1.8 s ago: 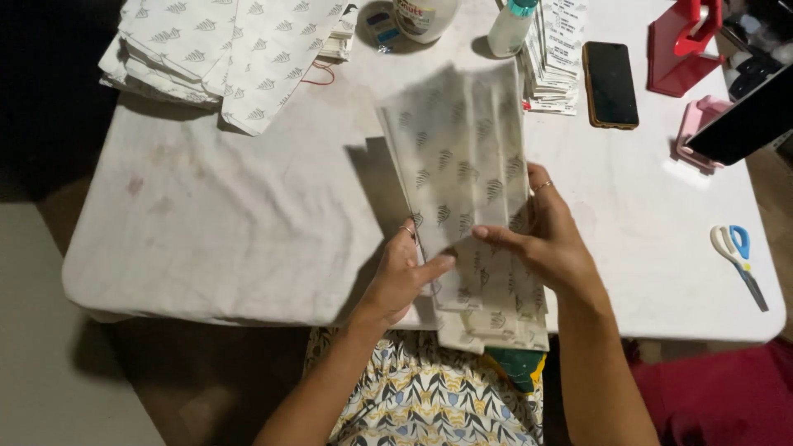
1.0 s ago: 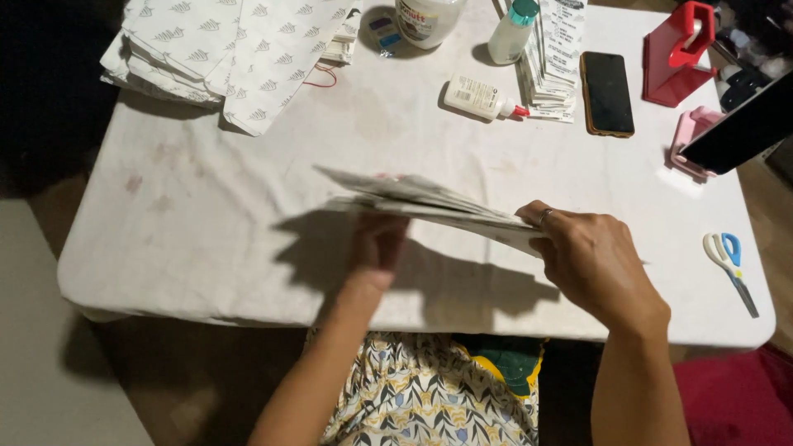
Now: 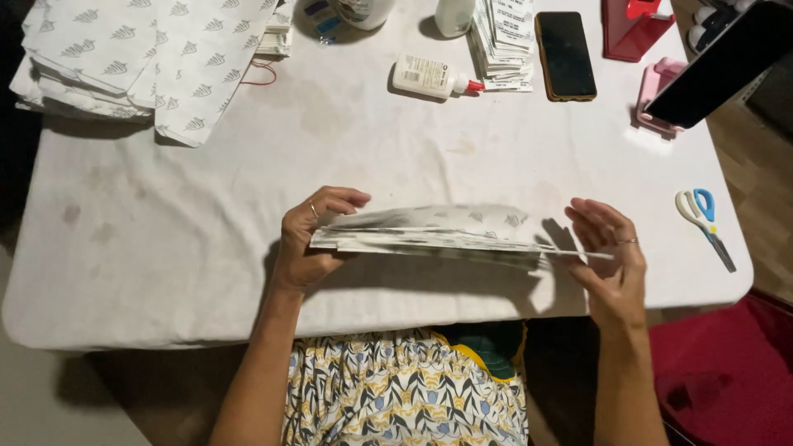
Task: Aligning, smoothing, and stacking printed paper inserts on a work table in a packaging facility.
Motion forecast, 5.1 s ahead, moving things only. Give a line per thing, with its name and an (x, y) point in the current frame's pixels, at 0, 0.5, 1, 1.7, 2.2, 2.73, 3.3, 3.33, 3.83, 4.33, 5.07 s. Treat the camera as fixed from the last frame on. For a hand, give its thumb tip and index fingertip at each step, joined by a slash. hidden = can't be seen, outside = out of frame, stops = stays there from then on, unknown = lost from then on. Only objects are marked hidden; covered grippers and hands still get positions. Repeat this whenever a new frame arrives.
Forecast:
stack of folded printed paper sleeves: (440, 233) (449, 238) (477, 242) (469, 238) (476, 235) (485, 242) (503, 255) (506, 257) (432, 345) hidden hidden
left hand: (373, 247)/(361, 221) (394, 248)/(374, 192) (413, 259)/(397, 187) (407, 252)/(397, 195) (399, 244)/(398, 208) (419, 259)/(409, 219) (414, 261)/(366, 170) (425, 268)/(377, 169) (611, 382)/(564, 409) outside outside
right hand: (563, 260)/(587, 206) (570, 251)/(564, 216) (591, 258)/(615, 218) (561, 259)/(562, 251) (580, 248)/(580, 228) (532, 276)/(564, 227) (582, 298)/(601, 280) (583, 302)/(607, 279) (595, 389)/(604, 401) (621, 375)/(652, 409) outside/(703, 443)

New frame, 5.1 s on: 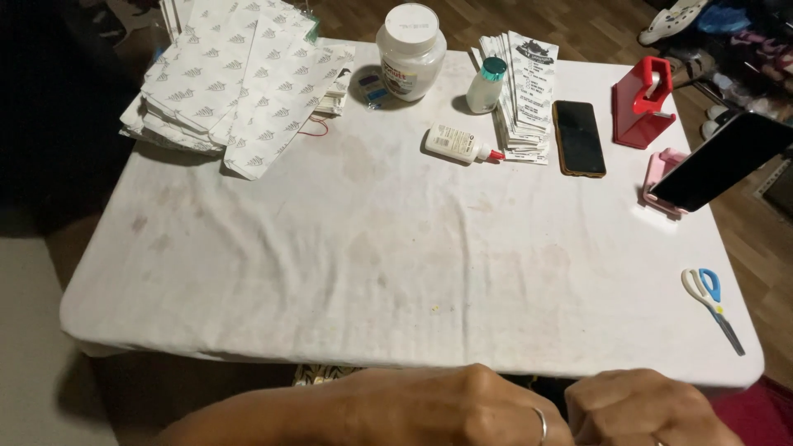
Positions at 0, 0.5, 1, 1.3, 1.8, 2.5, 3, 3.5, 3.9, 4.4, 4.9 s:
stack of folded printed paper sleeves: hidden (558, 368) (531, 91) (516, 76) (534, 127) stops
tapered white printed paper sleeve: (280, 107) (280, 107) (280, 107) (275, 91) (297, 110) (429, 245) (468, 250) (465, 254) (465, 253) (464, 253) (567, 264)
tapered white printed paper sleeve: hidden hidden hidden hidden hidden (368, 208) (372, 215) (372, 215) (372, 215) (372, 215) (459, 242)
left hand: outside (546, 329)/(564, 312) (280, 149)/(279, 145) (271, 128)/(244, 88) (288, 152)/(266, 123) (380, 273)/(376, 246) (453, 361)/(461, 332) (458, 348)/(458, 343) (458, 342)/(460, 336) (435, 340)/(454, 325) (474, 344)/(468, 299)
right hand: outside (601, 387)/(558, 303) (618, 156)/(613, 126) (516, 153)/(528, 126) (535, 196)/(537, 168) (432, 357)/(416, 310) (465, 363)/(465, 335) (470, 355)/(471, 349) (469, 344)/(471, 345) (491, 351)/(474, 326) (575, 354)/(573, 331)

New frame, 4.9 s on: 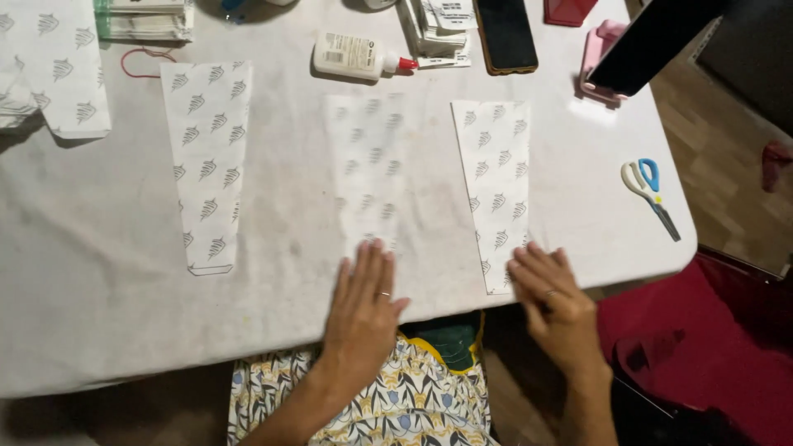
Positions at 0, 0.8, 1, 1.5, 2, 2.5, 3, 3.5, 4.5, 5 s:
tapered white printed paper sleeve: (496, 192) (533, 176) (533, 176) (533, 176) (571, 171) (571, 175) (572, 172) (572, 182) stops
tapered white printed paper sleeve: (368, 192) (417, 205) (416, 203) (419, 200) (511, 183) (517, 183) stops
tapered white printed paper sleeve: (208, 164) (208, 164) (208, 164) (208, 164) (208, 164) (208, 164) (208, 164) (305, 172) (386, 188) (382, 207)
left hand: (409, 300)/(393, 254) (431, 320)/(428, 306) (430, 314)/(429, 302) (421, 307)/(432, 274) (508, 282)/(526, 250) (540, 276)/(543, 245) (528, 278)/(530, 236) (323, 262)/(308, 221) (402, 320)/(395, 279) (395, 323)/(394, 304)
right hand: (515, 287)/(510, 265) (445, 316)/(444, 299) (446, 313)/(445, 304) (484, 295)/(474, 289) (576, 263)/(579, 240) (571, 261)/(578, 241) (581, 264)/(585, 246) (525, 263)/(530, 244) (400, 323)/(394, 288) (405, 326)/(400, 312)

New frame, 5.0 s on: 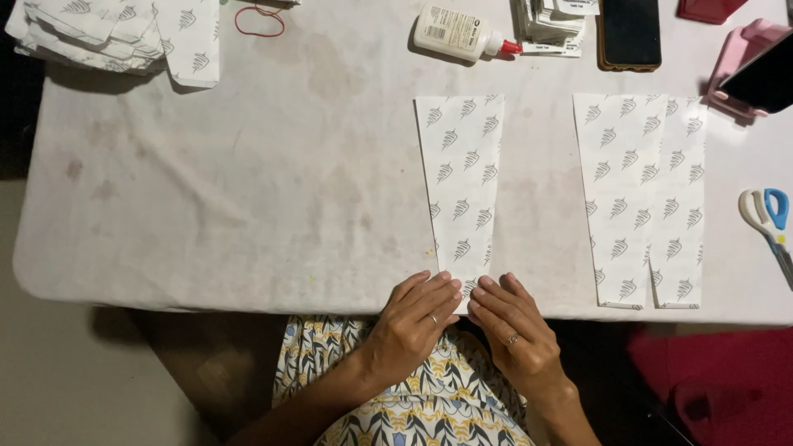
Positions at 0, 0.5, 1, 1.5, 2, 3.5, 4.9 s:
tapered white printed paper sleeve: (461, 196) (461, 195) (461, 195) (484, 192) (564, 192) (575, 197) (575, 197)
tapered white printed paper sleeve: hidden hidden hidden hidden hidden (259, 12) (430, 199)
left hand: (457, 315)/(463, 296) (459, 299)/(460, 298) (466, 300)/(463, 290) (471, 300)/(500, 273) (538, 302)/(579, 271) (259, 57)/(203, 13) (426, 328)/(423, 290)
right hand: (471, 320)/(470, 306) (473, 311)/(476, 306) (480, 299)/(487, 298) (584, 299)/(595, 276) (603, 303)/(613, 275) (584, 246)/(596, 234) (428, 323)/(426, 277)

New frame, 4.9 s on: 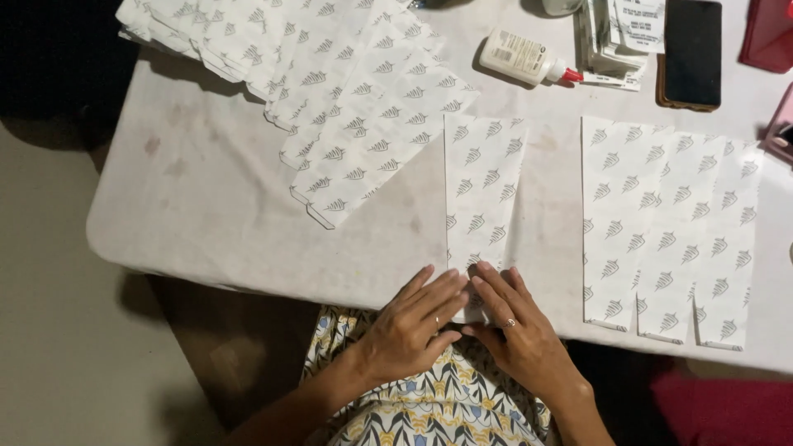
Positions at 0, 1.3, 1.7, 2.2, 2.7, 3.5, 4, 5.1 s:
tapered white printed paper sleeve: (481, 208) (493, 209) (556, 213) (562, 218) (569, 220) stops
tapered white printed paper sleeve: (382, 149) (382, 149) (382, 149) (382, 149) (464, 162) (520, 215) (517, 210) (513, 210)
left hand: (463, 332)/(466, 294) (453, 312)/(500, 294) (529, 305)/(566, 292) (526, 302)/(557, 283) (469, 251)/(411, 193) (489, 332)/(509, 285) (514, 337)/(520, 280) (500, 306)/(503, 305)
right hand: (466, 327)/(476, 281) (584, 323)/(596, 299) (597, 324)/(604, 299) (568, 328)/(571, 301) (562, 324)/(566, 300) (563, 326)/(567, 299) (569, 326)/(569, 297) (525, 310)/(527, 310)

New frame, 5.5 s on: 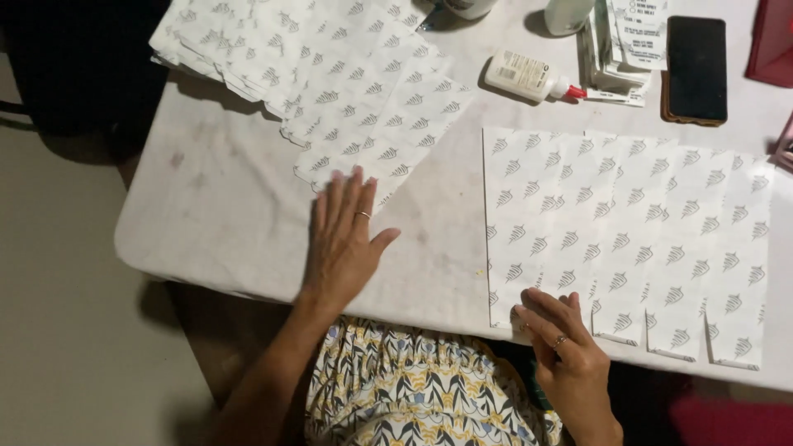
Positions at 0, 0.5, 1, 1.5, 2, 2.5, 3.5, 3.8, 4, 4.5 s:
tapered white printed paper sleeve: (403, 146) (463, 209) (469, 211) (465, 218) stops
left hand: (403, 238)/(381, 192) (498, 319)/(462, 263) (472, 310)/(478, 272) (465, 327)/(463, 298) (459, 313)/(458, 312) (432, 289)/(445, 278) (421, 305)/(430, 269) (430, 317)/(424, 275) (416, 321)/(416, 281) (408, 313)/(405, 299)
right hand: (534, 327)/(520, 309) (534, 331)/(515, 307) (531, 332)/(513, 306) (492, 335)/(492, 309) (475, 322)/(476, 316) (474, 316)/(471, 317) (481, 321)/(458, 299) (483, 327)/(458, 297) (441, 326)/(429, 297) (422, 321)/(422, 312)

